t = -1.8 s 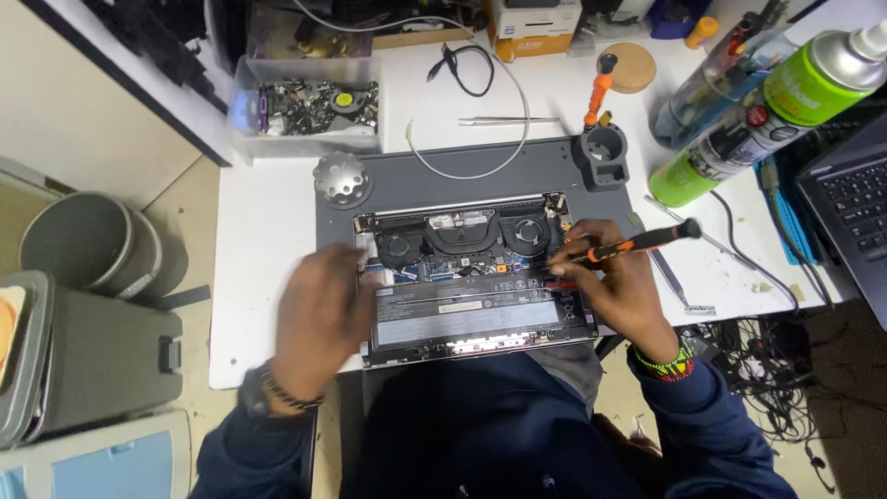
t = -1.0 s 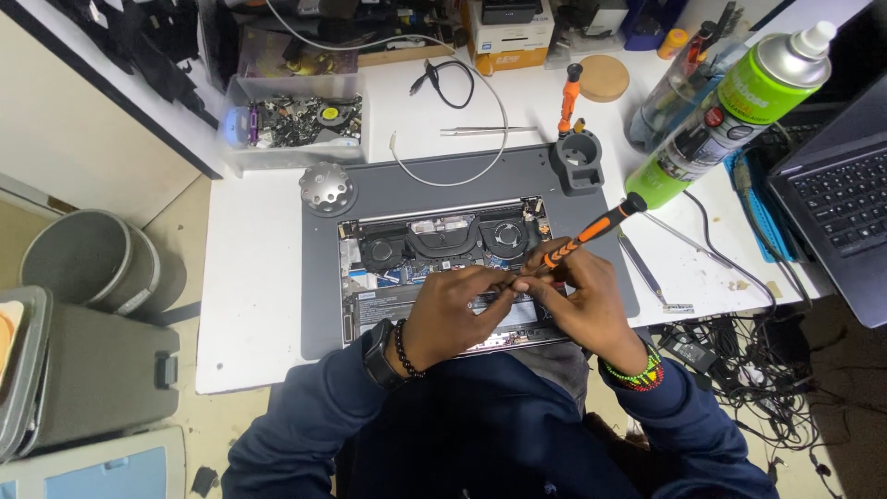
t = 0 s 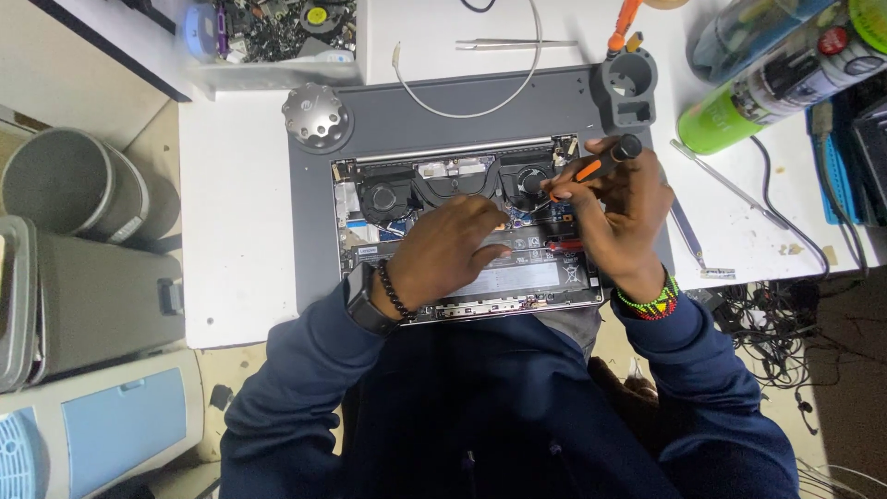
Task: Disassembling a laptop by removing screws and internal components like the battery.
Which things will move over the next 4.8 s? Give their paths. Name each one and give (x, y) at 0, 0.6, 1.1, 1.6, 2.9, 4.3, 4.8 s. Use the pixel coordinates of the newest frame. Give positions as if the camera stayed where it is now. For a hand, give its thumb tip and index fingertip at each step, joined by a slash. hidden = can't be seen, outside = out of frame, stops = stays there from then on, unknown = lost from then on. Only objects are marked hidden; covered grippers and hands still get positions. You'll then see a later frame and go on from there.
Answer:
orange and black precision screwdriver: (583, 173) (562, 181) (552, 188) (543, 198) (523, 179) (555, 169) (530, 200)
left hand: (503, 250)/(506, 221) (499, 247)/(498, 230) (499, 250)/(496, 231) (502, 239)/(499, 215) (520, 170)/(556, 148) (580, 180)/(576, 137) (516, 189)/(576, 182)
right hand: (561, 184)/(592, 148) (540, 190)/(563, 157) (532, 201)/(562, 173) (516, 207)/(530, 194) (525, 203)/(516, 209) (533, 201)/(551, 155) (545, 199)/(535, 210)

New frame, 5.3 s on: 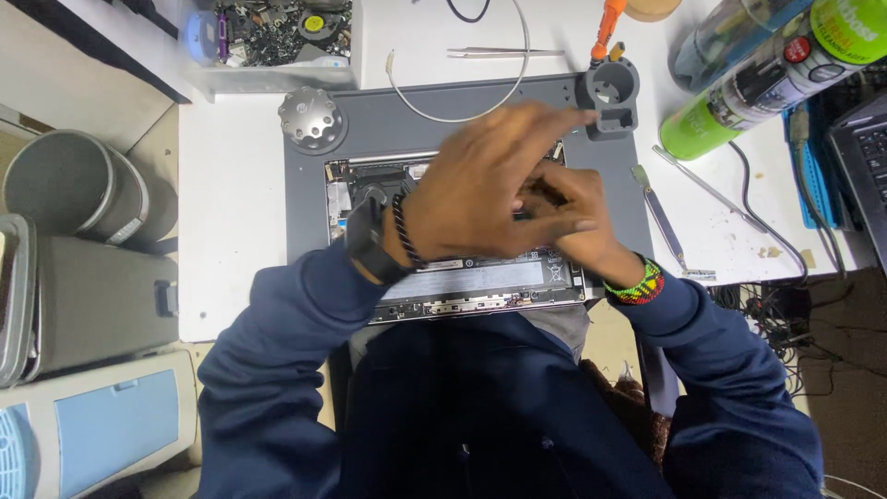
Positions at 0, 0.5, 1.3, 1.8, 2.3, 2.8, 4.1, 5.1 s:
orange and black precision screwdriver: (522, 185) (531, 171) (522, 178) (533, 169) (560, 166) (611, 162) (533, 189) (325, 206)
left hand: (590, 226)/(593, 116) (581, 199)/(542, 149) (551, 243)/(578, 104) (520, 203)/(515, 109) (501, 222)/(503, 214) (353, 122)/(372, 116) (303, 281)/(324, 231) (330, 277)/(311, 264)
right hand: (514, 194)/(519, 199) (534, 203)/(545, 172) (521, 192)/(509, 188) (527, 188)/(514, 173) (542, 182)/(542, 156) (583, 187)/(589, 164) (515, 219)/(523, 188) (316, 220)/(317, 210)

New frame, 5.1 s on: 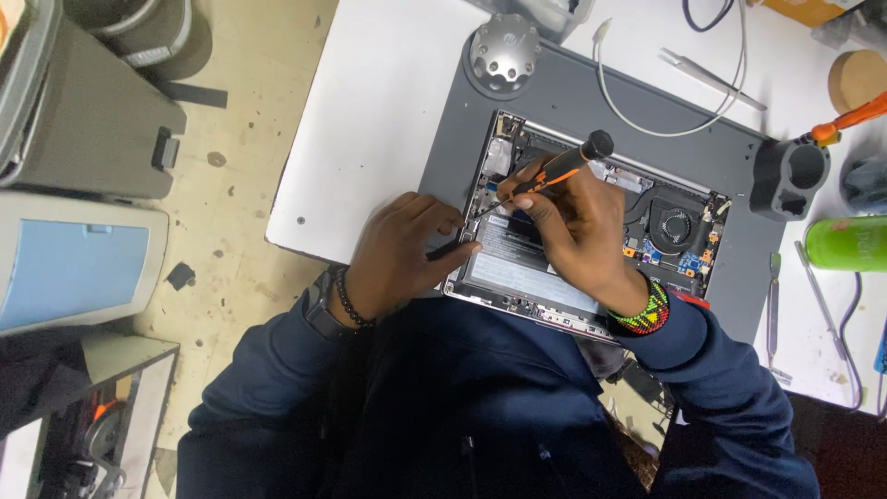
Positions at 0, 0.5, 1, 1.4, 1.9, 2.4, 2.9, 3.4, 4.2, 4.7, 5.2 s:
orange and black precision screwdriver: (538, 180) (546, 184) (521, 189) (516, 222) (532, 192) (529, 169) (806, 280) (747, 289) (744, 282) stops
long screwdriver with red handle: (686, 298) (686, 298) (686, 298) (686, 298) (686, 298) (686, 298) (686, 298) (636, 283) (656, 279) (657, 275) (624, 87)
left hand: (474, 247)/(461, 226) (473, 250)/(461, 230) (472, 251)/(461, 229) (506, 241)/(518, 151) (548, 205)/(567, 183) (576, 194)/(535, 167) (558, 277)/(567, 242) (524, 257)/(550, 247) (544, 241)/(556, 244) (549, 289)/(556, 284) (504, 188)/(506, 170)
right hand: (519, 190)/(523, 180) (524, 194)/(523, 184) (528, 211)/(527, 217) (524, 220)/(488, 226) (499, 226)/(519, 192) (515, 196)/(524, 209) (795, 303)/(810, 294) (737, 297)/(756, 289) (719, 326)/(734, 304) (670, 325)/(666, 317) (613, 157)/(748, 94)

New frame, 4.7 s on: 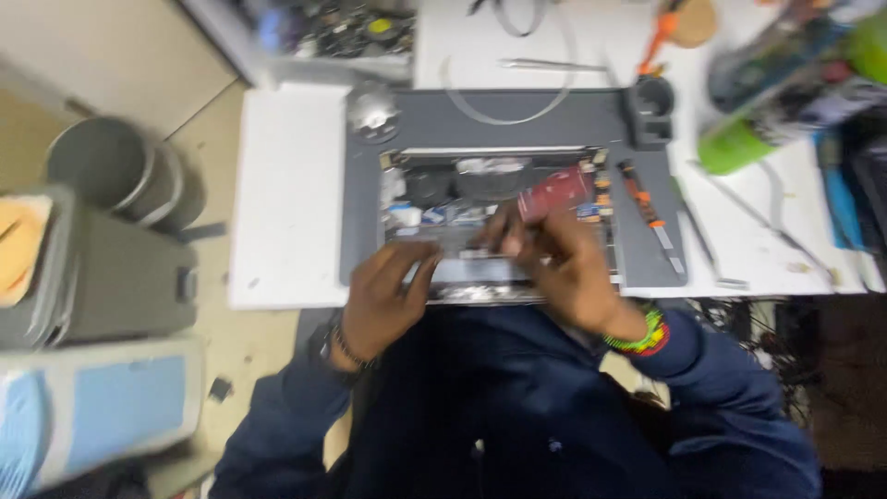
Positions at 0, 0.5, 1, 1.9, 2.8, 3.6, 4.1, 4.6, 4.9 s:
long screwdriver with red handle: (516, 215) (400, 89) (380, 142) (387, 165) (363, 149) (339, 166) (345, 170) (334, 180) (337, 193)
left hand: (436, 257)/(438, 250) (373, 191)/(375, 178) (385, 212)/(388, 198) (387, 212)/(390, 205) (381, 208)/(393, 205) (356, 188)/(383, 195) (371, 191)/(383, 175) (383, 198)/(365, 207) (372, 211)/(390, 187)
right hand: (507, 242)/(512, 240) (412, 134)/(449, 57) (362, 155)/(358, 140) (365, 187)/(377, 167) (369, 120)/(334, 124) (319, 129)/(319, 124) (341, 137)/(339, 161) (320, 146)/(335, 135) (324, 155)/(327, 167)

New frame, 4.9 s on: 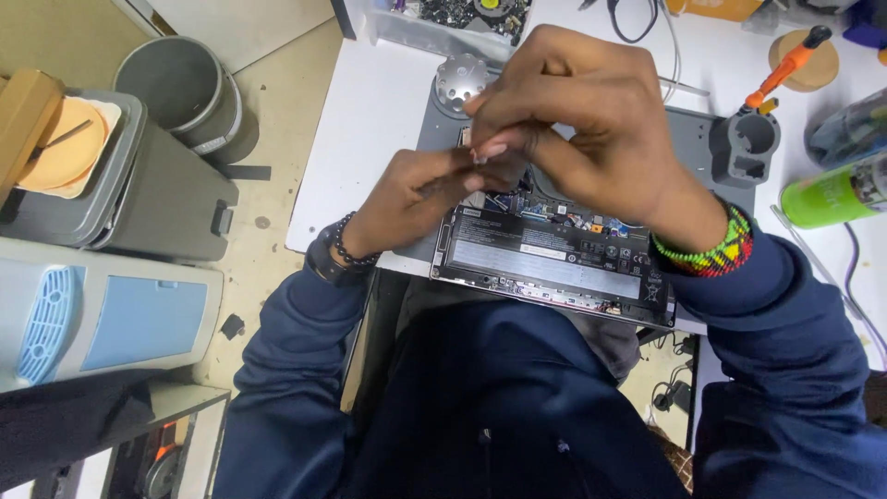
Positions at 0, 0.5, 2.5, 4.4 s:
long screwdriver with red handle: (481, 152) (474, 138) (425, 146) (860, 230)
left hand: (482, 181)/(501, 163) (477, 171)/(480, 165) (489, 159)/(434, 160) (485, 111)/(493, 117)
right hand: (480, 112)/(478, 125) (544, 57)/(512, 145) (584, 79)/(586, 10) outside

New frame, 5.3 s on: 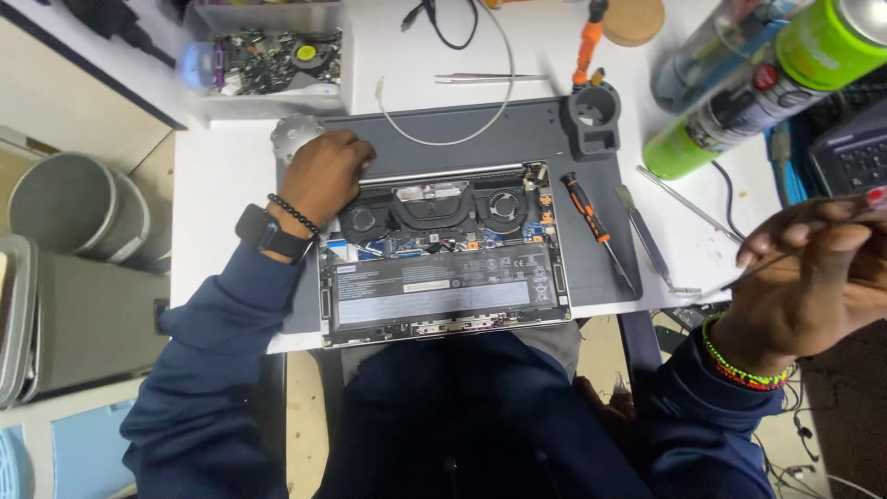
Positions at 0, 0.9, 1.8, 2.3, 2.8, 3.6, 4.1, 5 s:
long screwdriver with red handle: (804, 249) (839, 267) outside outside (666, 254) (618, 300) outside outside
silver metal tweezers: (492, 79) (492, 79) (493, 78) (422, 10) (610, 261) (547, 221) outside outside
left hand: (348, 166)/(366, 162) (343, 166)/(358, 161) (447, 91)/(452, 76) (370, 46)/(385, 1) (527, 248)/(551, 228) (438, 216)/(443, 169) (422, 238)/(432, 228) (426, 189)/(447, 178)
right hand: (851, 229)/(850, 216) outside outside outside (618, 302)/(650, 248) (624, 250)/(596, 238) outside outside

